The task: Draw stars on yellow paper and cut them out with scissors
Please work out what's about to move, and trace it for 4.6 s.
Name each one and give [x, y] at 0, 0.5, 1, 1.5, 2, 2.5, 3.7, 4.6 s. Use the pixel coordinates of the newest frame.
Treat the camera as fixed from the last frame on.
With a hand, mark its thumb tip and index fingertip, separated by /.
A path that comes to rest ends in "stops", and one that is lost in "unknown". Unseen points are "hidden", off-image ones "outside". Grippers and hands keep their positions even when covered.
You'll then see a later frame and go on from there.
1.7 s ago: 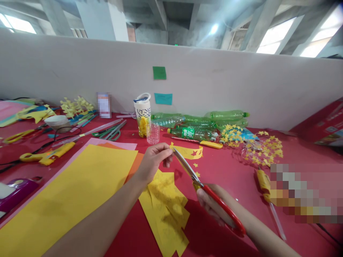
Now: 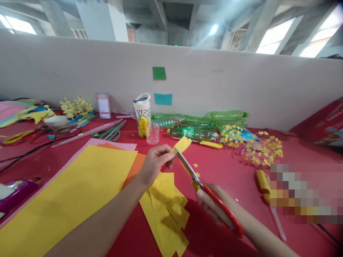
yellow paper strip with star cutouts: [182, 146] [181, 145] [182, 146] [186, 151] [181, 163] [183, 167] [178, 169] [177, 167]
left hand: [174, 153]/[173, 160] [175, 154]/[174, 162] [174, 154]/[173, 162] [171, 150]/[171, 156] [171, 149]/[172, 153] [172, 151]/[172, 156] [170, 152]/[169, 158] [168, 154]/[166, 162]

